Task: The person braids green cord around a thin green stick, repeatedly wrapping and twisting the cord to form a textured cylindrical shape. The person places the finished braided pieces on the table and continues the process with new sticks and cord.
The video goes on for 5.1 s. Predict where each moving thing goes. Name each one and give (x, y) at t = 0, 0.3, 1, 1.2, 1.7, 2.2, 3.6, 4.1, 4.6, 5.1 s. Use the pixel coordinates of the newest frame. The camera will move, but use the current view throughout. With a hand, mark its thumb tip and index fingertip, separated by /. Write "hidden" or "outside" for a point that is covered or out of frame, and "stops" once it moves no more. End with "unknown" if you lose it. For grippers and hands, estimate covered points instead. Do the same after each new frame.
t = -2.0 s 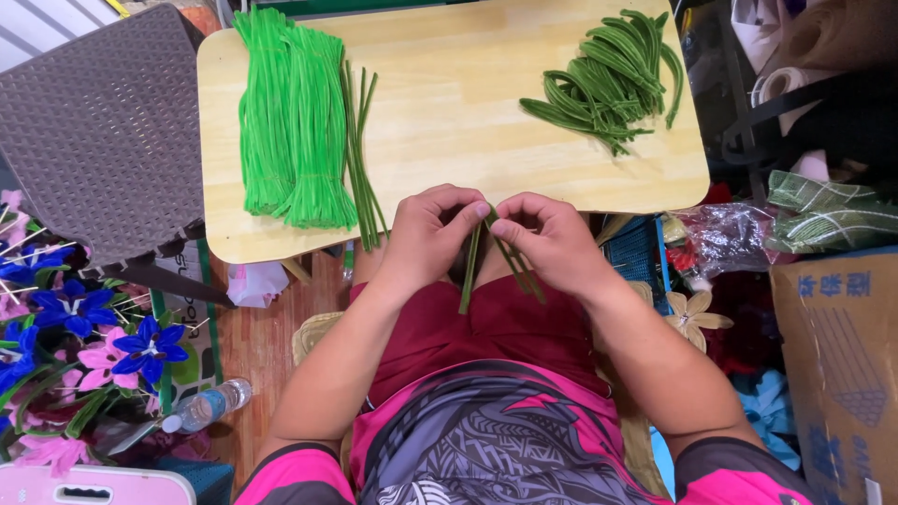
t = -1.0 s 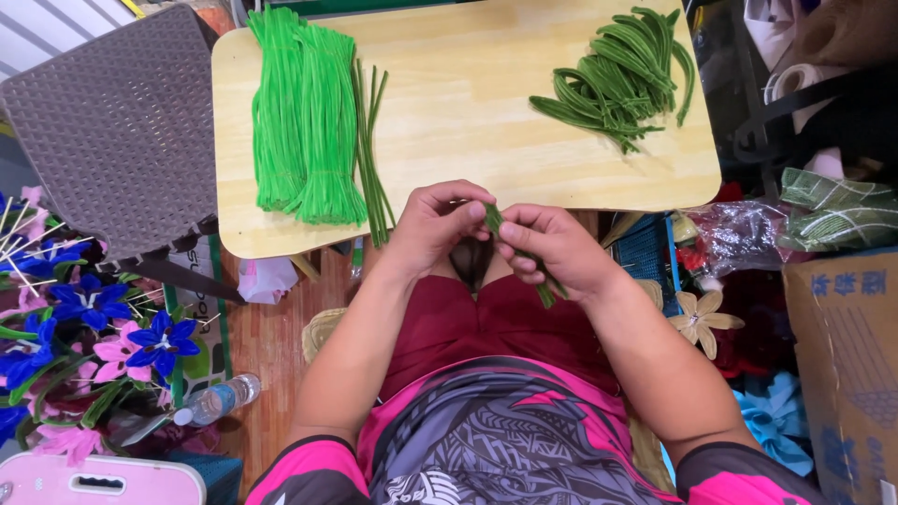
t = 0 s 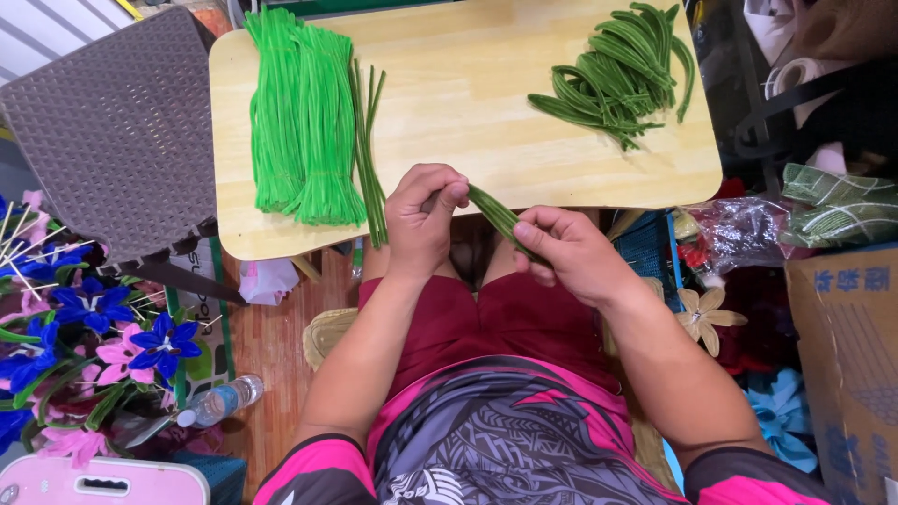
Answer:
dark green pipe-cleaner leaf: (498, 216) (490, 202) (509, 169) (494, 180) (487, 181) (487, 197) (482, 219) (473, 188) (499, 195) (512, 249)
left hand: (461, 181)/(464, 181) (438, 171)/(443, 169) (523, 254)/(527, 192) (504, 261)/(536, 191) (491, 258)/(523, 181) (506, 216)/(510, 199) (502, 223)/(495, 225) (496, 185)/(491, 192) (498, 193)/(505, 204) (503, 244)/(500, 253)
right hand: (516, 227)/(506, 237) (531, 224)/(527, 240) (543, 199)/(534, 211) (538, 208)/(528, 219) (529, 201)/(534, 188) (527, 205)/(531, 204) (527, 214)/(533, 216) (506, 206)/(508, 212) (512, 197)/(505, 203) (512, 228)/(520, 240)

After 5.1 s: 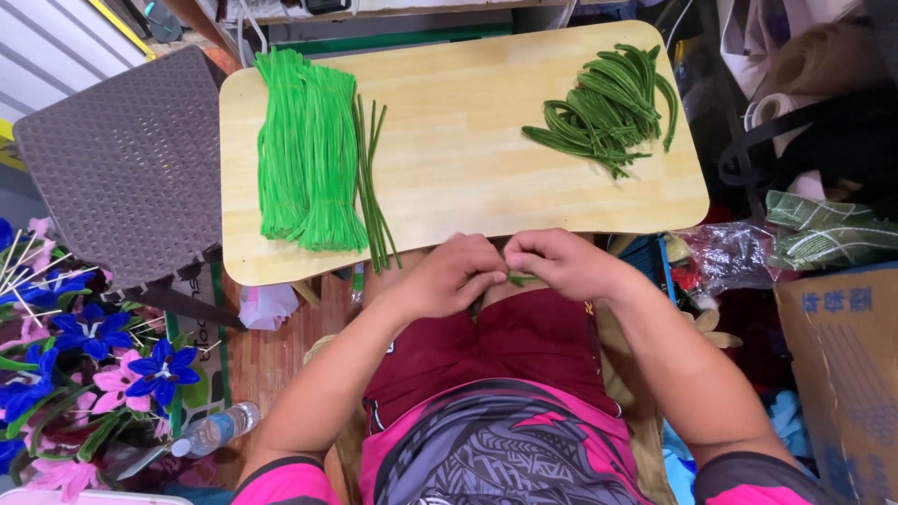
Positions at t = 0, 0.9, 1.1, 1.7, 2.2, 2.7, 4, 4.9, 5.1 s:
dark green pipe-cleaner leaf: (508, 274) hidden hidden hidden hidden (488, 254) (542, 161) hidden hidden
left hand: (500, 269)/(497, 277) (503, 236)/(509, 248) (507, 243)/(510, 252) (509, 253)/(507, 261) (496, 244)/(504, 262) (481, 229)/(495, 243) (389, 158)/(384, 150) (409, 191)/(375, 170) (411, 178)/(383, 156)
right hand: (507, 253)/(516, 265) (507, 236)/(506, 235) (513, 233)/(514, 228) (514, 249)/(510, 257) (502, 250)/(499, 245) (516, 243)/(516, 242) (558, 203)/(548, 211) (387, 176)/(363, 151) (390, 171)/(378, 162)

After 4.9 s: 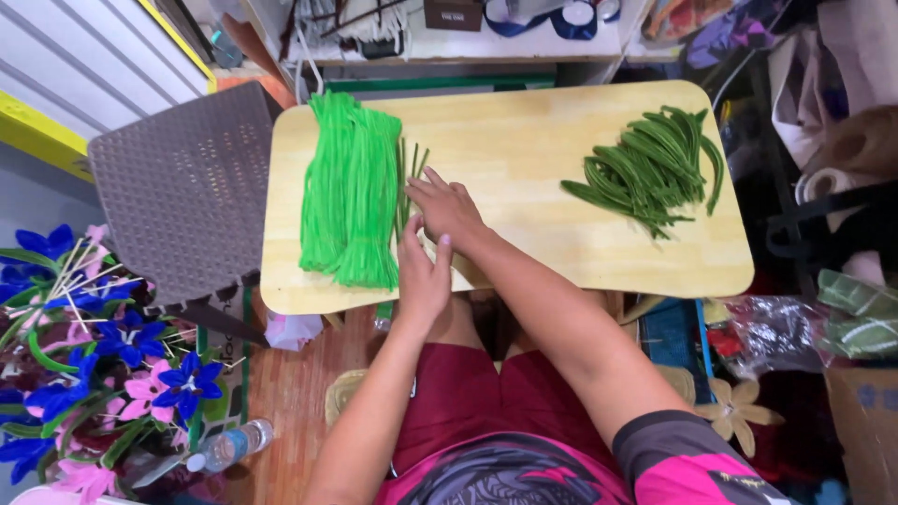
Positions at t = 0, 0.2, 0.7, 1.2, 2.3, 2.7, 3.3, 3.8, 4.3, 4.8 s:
dark green pipe cleaner: hidden (420, 185) (487, 181) (493, 177) (468, 239) (491, 273) (533, 269) (535, 289) (515, 291) (500, 288)
dark green pipe cleaner: hidden (432, 176) (497, 175) (501, 166) (409, 199) stops
left hand: (449, 237)/(418, 214) (452, 225)/(427, 200) (464, 250)/(442, 217) (498, 218)/(494, 206) (427, 193)/(445, 188) (476, 207)/(493, 211) (528, 240)/(549, 230) (515, 233)/(523, 261) (471, 227)/(471, 255) (443, 228)/(443, 253)
right hand: (426, 215)/(406, 190) (430, 210)/(419, 200) (504, 179)/(501, 171) (530, 216)/(528, 218) (500, 281)/(496, 273) (524, 314)/(523, 315) (537, 286)/(537, 293) (532, 291)/(541, 289) (527, 298)/(524, 285) (522, 300)/(520, 287)

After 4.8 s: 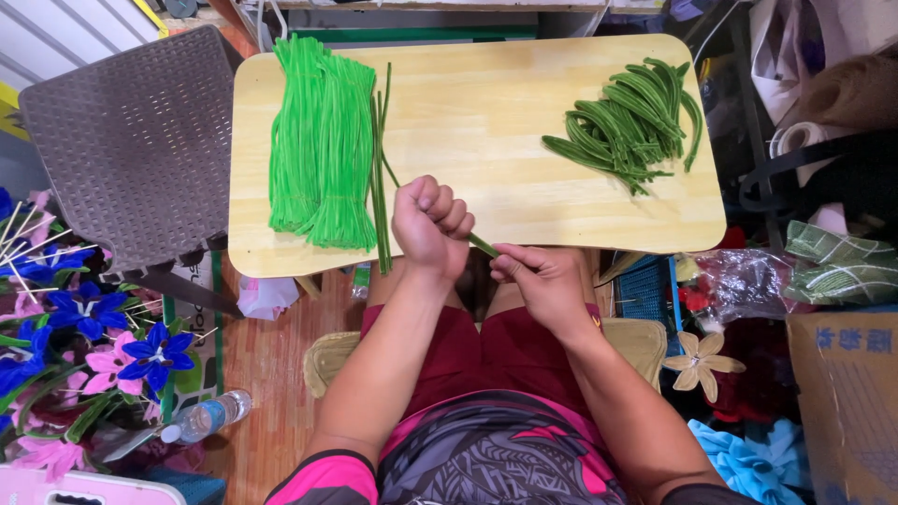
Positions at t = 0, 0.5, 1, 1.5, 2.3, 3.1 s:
dark green pipe cleaner: (480, 244) (484, 225) (389, 209) (384, 214) (404, 201) (450, 186)
dark green pipe cleaner: (382, 149) (382, 149) (377, 148) (391, 176) (510, 107) (488, 261)
left hand: (420, 181)/(420, 208) (482, 224)/(491, 214) (380, 198)/(374, 187) (380, 199)/(377, 190) (408, 188)/(405, 179) (454, 186)/(462, 178)
right hand: (502, 257)/(500, 244) (497, 228)/(502, 205) (407, 199)/(411, 198) (426, 185)/(410, 180) (512, 105)/(513, 99) (475, 211)/(462, 209)

